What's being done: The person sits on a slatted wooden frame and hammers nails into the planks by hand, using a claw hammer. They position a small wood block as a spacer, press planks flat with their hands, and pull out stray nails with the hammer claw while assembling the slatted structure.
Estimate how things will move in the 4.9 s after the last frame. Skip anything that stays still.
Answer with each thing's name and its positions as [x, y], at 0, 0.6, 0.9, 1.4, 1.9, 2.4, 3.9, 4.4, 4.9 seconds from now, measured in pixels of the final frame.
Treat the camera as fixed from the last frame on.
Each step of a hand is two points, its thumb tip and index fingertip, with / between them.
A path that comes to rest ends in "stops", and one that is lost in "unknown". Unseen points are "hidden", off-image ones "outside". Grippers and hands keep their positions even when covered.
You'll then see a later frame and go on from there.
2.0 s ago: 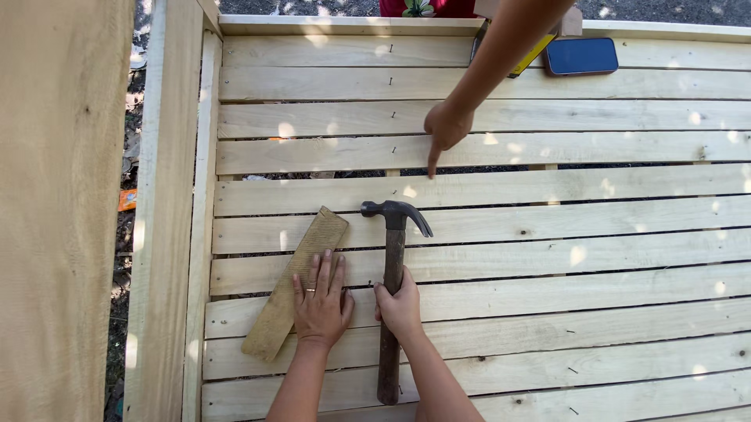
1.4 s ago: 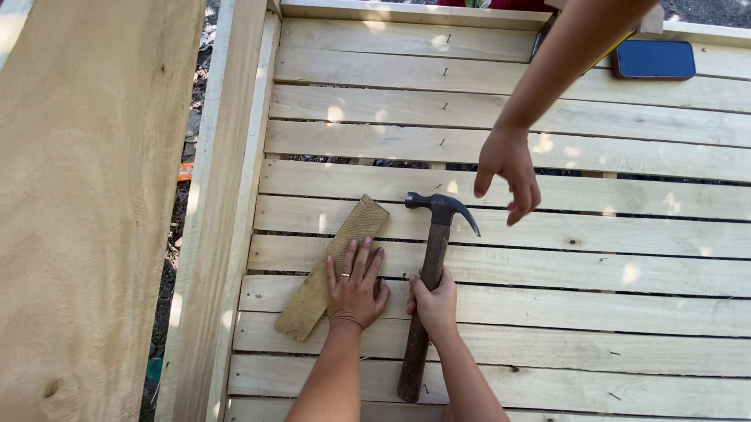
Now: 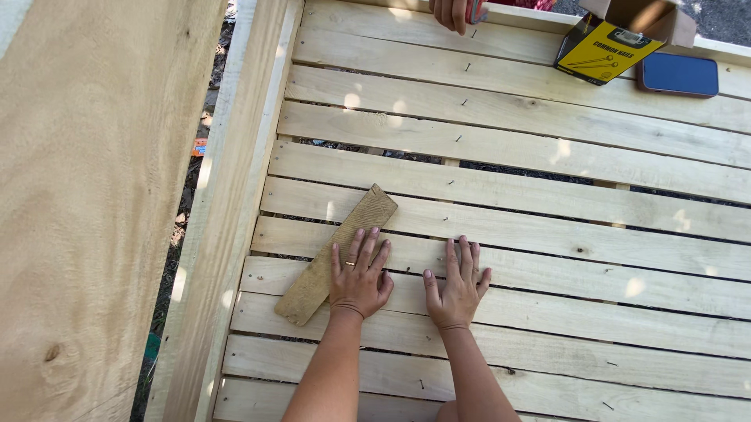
small flat wood block: [336, 256] [336, 256] [336, 256] [336, 256] [336, 256] [336, 256] [313, 240] [335, 284] [335, 284]
left hand: [385, 274]/[388, 240] [385, 276]/[388, 241] [387, 277]/[390, 243] [386, 276]/[389, 240] [384, 278]/[387, 240] [384, 276]/[386, 239] [339, 245]/[311, 210] [282, 232]/[265, 212] [286, 234]/[267, 208]

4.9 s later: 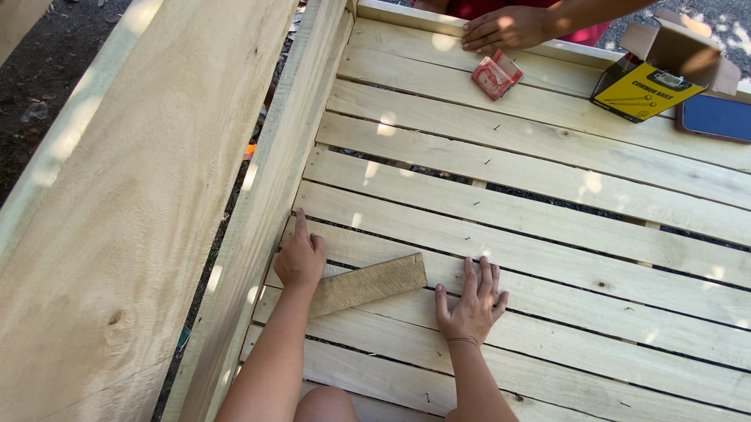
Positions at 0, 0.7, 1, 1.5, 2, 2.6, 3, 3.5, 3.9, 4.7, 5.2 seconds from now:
left hand: [314, 237]/[298, 211] [322, 207]/[311, 182] [331, 221]/[321, 200] [368, 255]/[350, 223] [368, 255]/[350, 224] [364, 256]/[350, 230] [364, 255]/[351, 228] [363, 253]/[350, 227] [362, 253]/[350, 227] [375, 240]/[364, 215] [377, 239]/[366, 215]

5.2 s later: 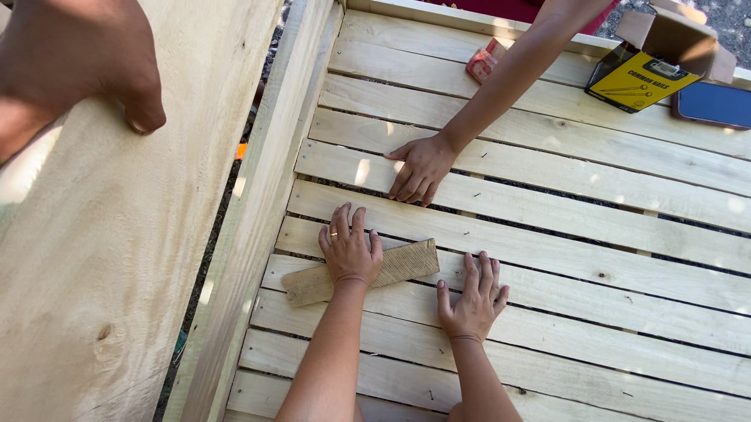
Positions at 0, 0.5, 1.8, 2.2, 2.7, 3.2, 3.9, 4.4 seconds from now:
small flat wood block: [361, 272] [361, 272] [370, 312] [380, 304] [380, 304] [380, 304] [373, 300] [376, 310]
left hand: [373, 233]/[361, 210] [374, 232]/[363, 207] [324, 310]/[299, 279] [317, 322]/[296, 282] [318, 324]/[301, 285] [318, 325]/[299, 287] [317, 328]/[295, 292] [315, 324]/[295, 285]
right hand: [441, 281]/[468, 254] [440, 279]/[469, 250] [385, 316]/[384, 266] [310, 258]/[312, 250] [302, 255]/[308, 258] [378, 250]/[397, 235] [364, 318]/[363, 277] [361, 329]/[365, 274]

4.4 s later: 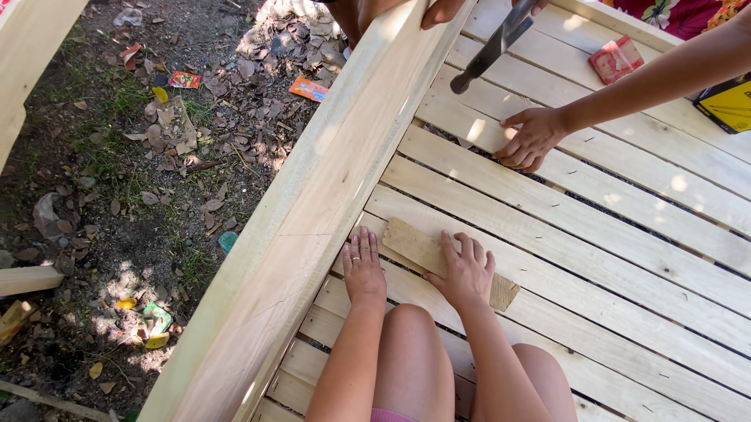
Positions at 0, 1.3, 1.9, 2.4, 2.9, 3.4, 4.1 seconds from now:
left hand: [382, 267]/[372, 229] [369, 249]/[367, 224] [369, 249]/[367, 225] [367, 252]/[367, 227] [371, 259]/[367, 229] [375, 268]/[366, 230] [404, 232]/[407, 210]
right hand: [428, 279]/[445, 231] [430, 283]/[444, 235] [428, 283]/[444, 236] [427, 282]/[445, 236] [426, 282]/[444, 236] [424, 283]/[444, 237] [493, 254]/[497, 245]

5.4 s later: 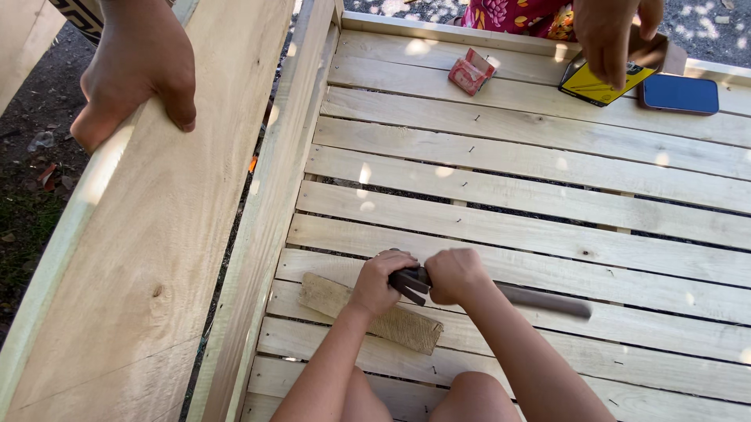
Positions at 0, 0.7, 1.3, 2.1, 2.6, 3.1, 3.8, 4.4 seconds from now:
claw hammer with dark wooden handle: [475, 288] [461, 283] [441, 264] [443, 263] [443, 264] [443, 264] [392, 301] [398, 368]
small flat wood block: [371, 313] [371, 313] [371, 313] [348, 261] [289, 192] [317, 209] [314, 223] [313, 254]
left hand: [400, 278]/[417, 262] [398, 262]/[389, 228] [394, 273]/[388, 239] [346, 278]/[323, 250] [329, 201]/[296, 182] [341, 209]/[307, 194] [340, 215]/[300, 195] [344, 251]/[299, 244]
right hand: [441, 287]/[443, 284] [436, 268]/[454, 274] [419, 248]/[434, 249] [423, 245]/[439, 246] [422, 245]/[437, 258] [420, 248]/[435, 250] [366, 286]/[380, 278] [366, 360]/[370, 331]

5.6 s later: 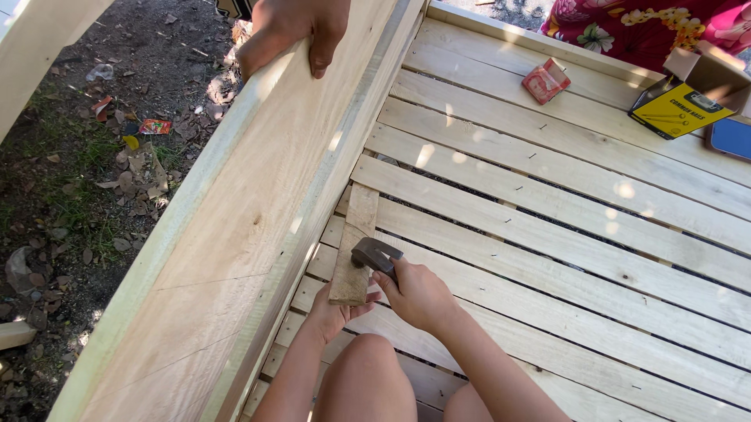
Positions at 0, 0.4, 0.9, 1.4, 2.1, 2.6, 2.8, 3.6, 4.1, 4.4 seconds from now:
claw hammer with dark wooden handle: [408, 285] [408, 292] [427, 274] [479, 249] [473, 269] [469, 273] [429, 238] [396, 231] [396, 228] [399, 225]
small flat wood block: [356, 244] [360, 246] [343, 281] [338, 286] stops
long pale wooden slat: [563, 238] [560, 221] [562, 238] [572, 245] [566, 246] stops
left hand: [335, 264]/[362, 263] [350, 278]/[351, 272] [321, 300]/[316, 310] [435, 228]/[432, 190] [442, 229]/[438, 183] [404, 233]/[387, 199] [396, 234]/[383, 202] [347, 230]/[335, 208] [356, 229]/[338, 201] [357, 231]/[340, 204]
right hand: [376, 269]/[386, 274] [377, 276]/[395, 280] [401, 259]/[416, 266] [465, 240]/[480, 241] [458, 259]/[473, 259] [448, 233]/[460, 226] [407, 209]/[420, 198] [377, 194]/[394, 197] [372, 189]/[390, 193] [377, 194]/[394, 198]

